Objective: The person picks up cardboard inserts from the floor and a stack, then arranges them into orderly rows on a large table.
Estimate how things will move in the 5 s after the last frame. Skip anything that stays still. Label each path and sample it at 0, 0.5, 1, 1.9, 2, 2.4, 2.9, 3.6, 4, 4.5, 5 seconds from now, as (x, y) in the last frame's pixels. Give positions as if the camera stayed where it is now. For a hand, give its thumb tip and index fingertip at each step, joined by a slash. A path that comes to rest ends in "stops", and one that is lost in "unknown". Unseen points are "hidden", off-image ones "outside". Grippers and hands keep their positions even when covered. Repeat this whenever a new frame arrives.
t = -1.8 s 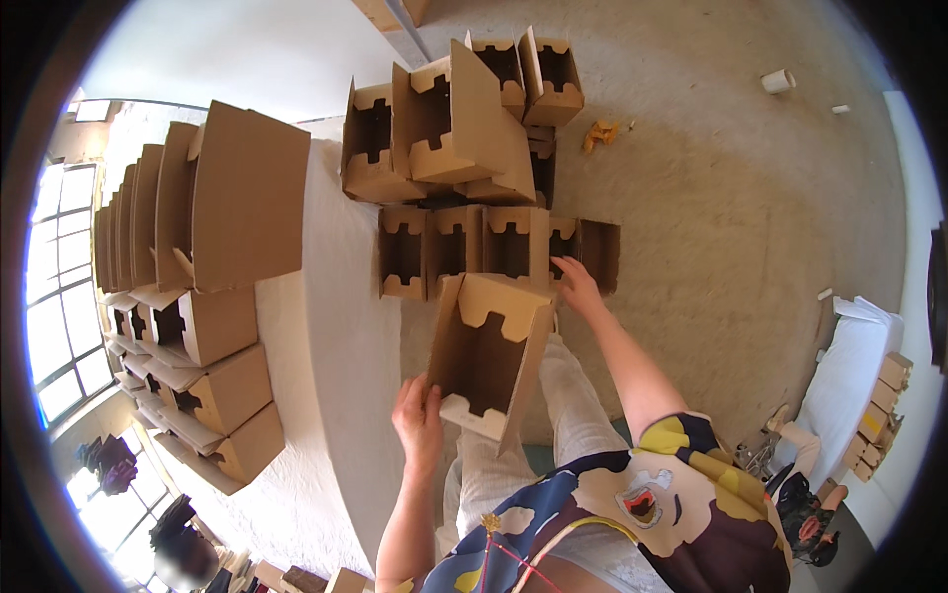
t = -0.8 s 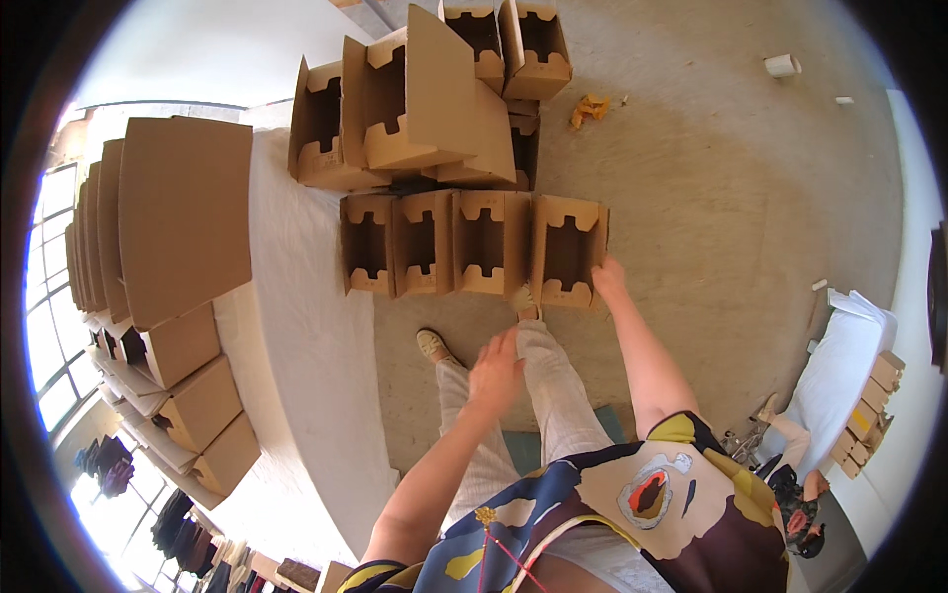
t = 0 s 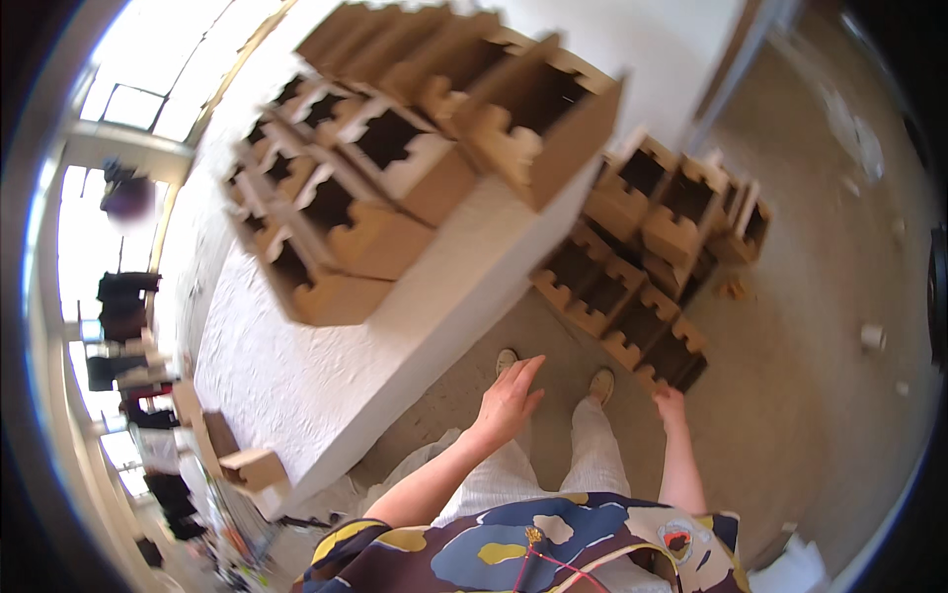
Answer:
open brown cardboard box: (318, 285) (318, 285) (310, 266) (471, 392) (532, 377) (589, 296) (574, 261) (586, 237) stops
open brown cardboard box: (355, 222) (355, 222) (354, 198) (594, 412) (632, 421) (658, 336) (637, 293) (637, 286) hidden hidden hidden
left hand: (539, 395)/(541, 359) (268, 310)/(252, 292) (298, 309)/(285, 291) (332, 311)/(332, 291) (397, 337)/(400, 309) (538, 357)/(531, 330) (553, 303)/(535, 293) (426, 274)/(429, 255) (245, 211)/(241, 202) (237, 185)/(234, 180) (262, 145)/(249, 158)
right hand: (654, 394)/(654, 392) (467, 309)/(470, 287) (332, 246)/(347, 234) (532, 441)/(545, 456) (587, 428)/(598, 443) (621, 322)/(628, 327) (589, 292)/(601, 294) (615, 283)/(637, 280) (393, 185)/(388, 178) (278, 224)/(288, 183) (291, 231)/(292, 228)

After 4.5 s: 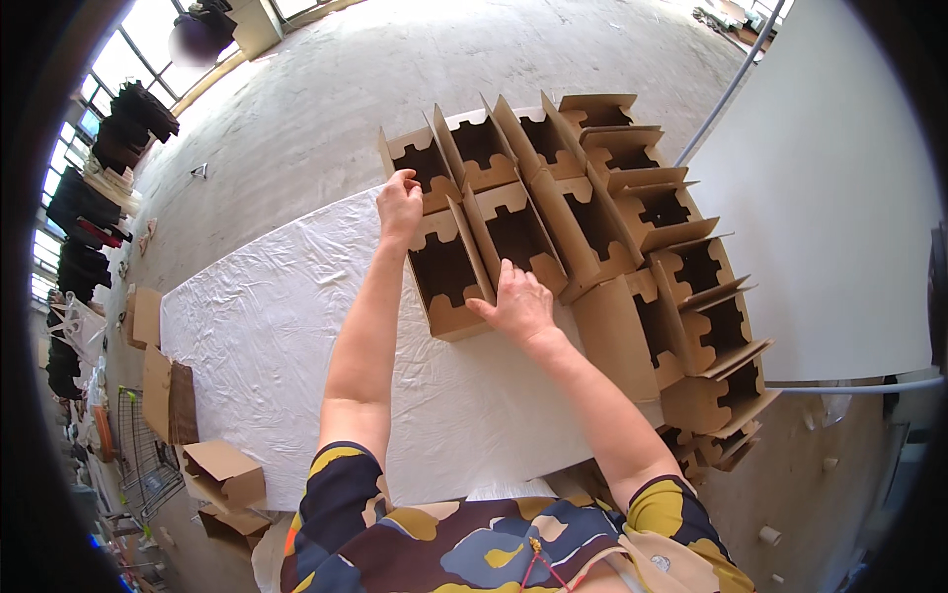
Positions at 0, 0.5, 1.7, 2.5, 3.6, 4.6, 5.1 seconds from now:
open brown cardboard box: (449, 271) (452, 307) outside outside (739, 522) (721, 508) (730, 520)
open brown cardboard box: (515, 240) (512, 257) (747, 558) (726, 573) (739, 504) (724, 497) (737, 511)
open brown cardboard box: (419, 163) (406, 168) (386, 287) (706, 507) (678, 505) (665, 492) (691, 481)
open brown cardboard box: (477, 148) (479, 151) (528, 194) (721, 538) (681, 543) (665, 533) (675, 528)
left hand: (417, 186)/(412, 173) (463, 158)/(429, 151) (335, 291)/(312, 250) (665, 544)/(672, 516) (651, 568)/(650, 550) (644, 558)/(637, 543) (657, 551)/(655, 535)
right hand: (476, 302)/(510, 264) (497, 330)/(502, 329) (652, 575)/(668, 569) (693, 584)/(689, 585) (706, 513)/(705, 515) (664, 497)/(663, 499) (625, 535)/(625, 533)

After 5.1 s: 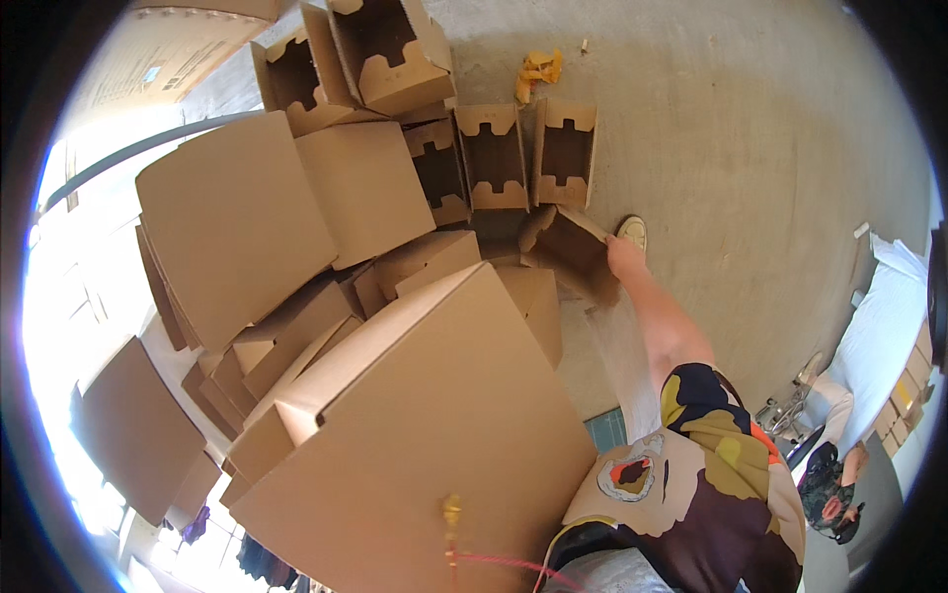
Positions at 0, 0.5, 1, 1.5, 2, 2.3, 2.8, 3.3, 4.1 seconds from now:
open brown cardboard box: (530, 308) (530, 308) (530, 308) (530, 308) (530, 308) (530, 308) (497, 347) stops
open brown cardboard box: (289, 334) (289, 334) (289, 334) (289, 334) (289, 334) (289, 334) (395, 345) (397, 340) (370, 351)
open brown cardboard box: (267, 430) (326, 367) (435, 264) (462, 139) (436, 170) (452, 171) stops
open brown cardboard box: (422, 437) (414, 421) (610, 252) (573, 122) (543, 154) (559, 162) stops
open brown cardboard box: (570, 255) (569, 281) (575, 278) (582, 274) (584, 277) (588, 279) (594, 270) stops
left hand: (396, 547)/(370, 521) (409, 536)/(384, 507) (528, 359)/(510, 315) (522, 179)/(514, 170) (495, 194)/(449, 172) (486, 247)/(452, 226) (518, 366)/(484, 345) (533, 368)/(518, 353) (507, 421)/(487, 393)
right hand: (611, 250)/(613, 241) (595, 298)/(602, 282) (597, 288)/(616, 274) (607, 301)/(614, 287) (606, 296)/(610, 282) (582, 308)/(590, 290) (553, 301)/(565, 284) (516, 351)/(548, 304) (548, 325)/(584, 287)

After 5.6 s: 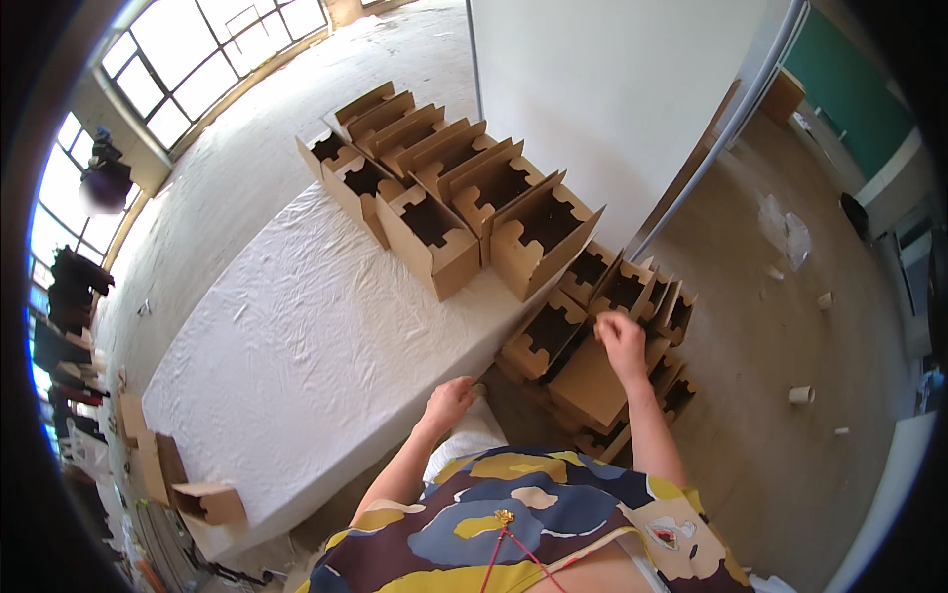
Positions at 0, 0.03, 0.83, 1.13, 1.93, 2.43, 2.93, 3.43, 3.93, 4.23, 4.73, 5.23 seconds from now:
open brown cardboard box: (544, 233) (544, 233) (554, 227) (618, 227) (717, 375) (700, 360) (703, 363) (707, 361) (701, 368) stops
open brown cardboard box: (492, 187) (492, 187) (501, 184) (560, 183) (689, 332) (668, 333) stops
open brown cardboard box: (449, 157) (449, 157) (449, 157) (449, 157) (449, 157) (449, 157) (449, 157) (449, 157) (449, 157) (449, 157) (472, 170) (483, 171)
open brown cardboard box: (410, 138) (410, 138) (410, 138) (410, 138) (410, 138) (410, 138) (410, 138) (410, 138) (410, 138) (410, 138) (420, 147) (438, 140)
left hand: (472, 395)/(471, 382) (466, 389)/(465, 375) (422, 342)/(427, 330) (435, 343)/(442, 333) (482, 394)/(484, 383) (487, 401)/(489, 390) (477, 387)/(480, 376) (475, 379)/(477, 367) (405, 314)/(405, 303) (386, 287)/(387, 278) (376, 330)/(377, 322) (379, 329)/(382, 321)
right hand: (600, 325)/(598, 320) (594, 304)/(592, 300) (523, 206)/(533, 209) (592, 210)/(598, 213) (698, 359)/(704, 362) (673, 357)/(686, 360) (676, 360)/(688, 365) (678, 354)/(691, 350) (548, 251)/(548, 243) (479, 177)/(480, 166) (430, 146)/(445, 133) (474, 131)/(480, 137)

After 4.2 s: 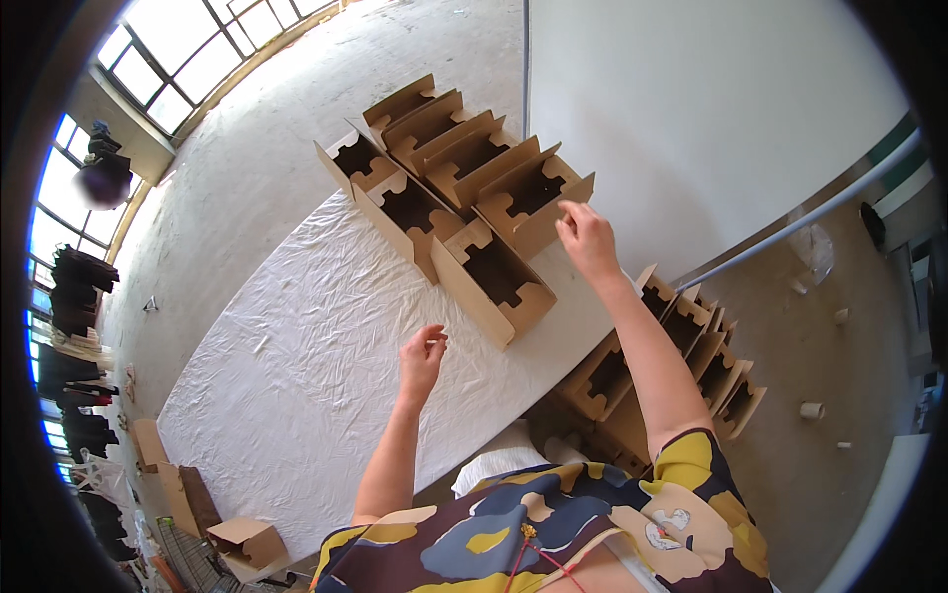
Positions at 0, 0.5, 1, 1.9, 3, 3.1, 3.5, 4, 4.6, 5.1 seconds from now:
open brown cardboard box: (533, 200) (545, 203) (557, 204) (785, 425) (673, 425) stops
open brown cardboard box: (474, 160) (474, 164) (498, 157) (718, 393) (632, 407) stops
left hand: (441, 339)/(441, 328) (426, 379)/(426, 369) (429, 376)/(431, 366) (531, 397)/(537, 387) (598, 413)/(589, 407) (598, 414)/(589, 406) (592, 423)/(587, 404) (571, 404)/(577, 388) (357, 222)/(348, 206) (369, 227)/(353, 199)
right hand: (560, 223)/(561, 208) (490, 166)/(505, 150) (541, 150)/(546, 157) (758, 431)/(759, 427) (644, 428)/(651, 413) (645, 427)/(652, 413) (637, 423)/(650, 406) (646, 425)/(668, 405) (568, 343)/(571, 338) (478, 322)/(480, 324)

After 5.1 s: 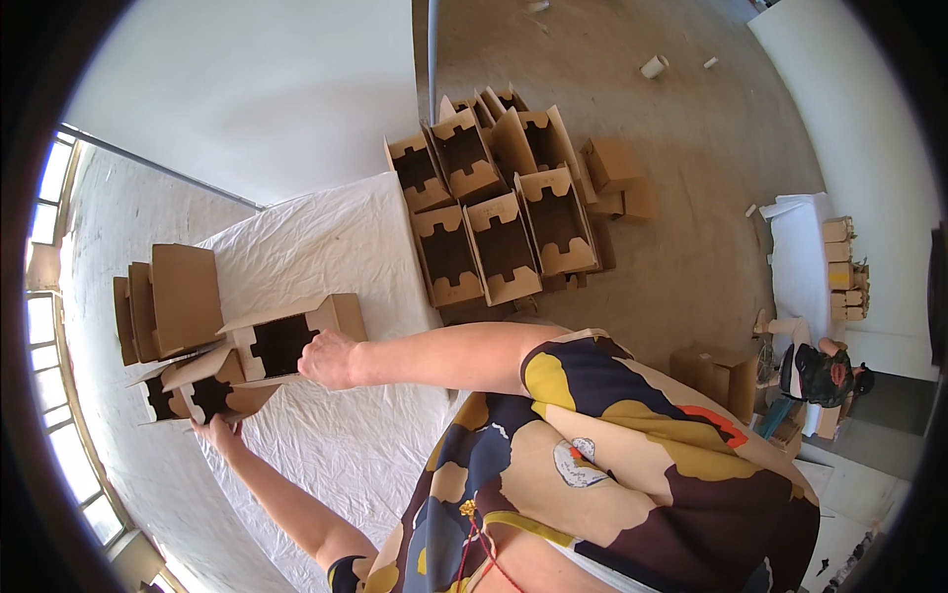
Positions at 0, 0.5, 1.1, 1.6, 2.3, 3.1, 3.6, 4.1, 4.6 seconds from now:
open brown cardboard box: (610, 163) (610, 163) (610, 163) (610, 163) (610, 163) (611, 164) (604, 170) (633, 163) (632, 225)
open brown cardboard box: (293, 339) (312, 330) (733, 206) (715, 227) (596, 150) (564, 166) stops
open brown cardboard box: (218, 388) (222, 455) (416, 301) (652, 265) (655, 244) (641, 242) (623, 203) (619, 201) (626, 238)
left hand: (219, 414)/(193, 415) (241, 506)/(206, 498) (404, 420)/(324, 421) (628, 296)/(633, 243) (648, 274)/(646, 240) (644, 264)/(633, 239) (637, 226)/(623, 206) (630, 223)/(609, 197) (636, 263)/(617, 237)
right hand: (325, 371)/(329, 370) (377, 384)/(380, 375) (741, 248)/(740, 247) (719, 250)/(718, 247) (593, 153)/(593, 158) (628, 182)/(630, 182) (626, 179)/(630, 177) (650, 174)/(648, 174) (633, 250)/(637, 251)

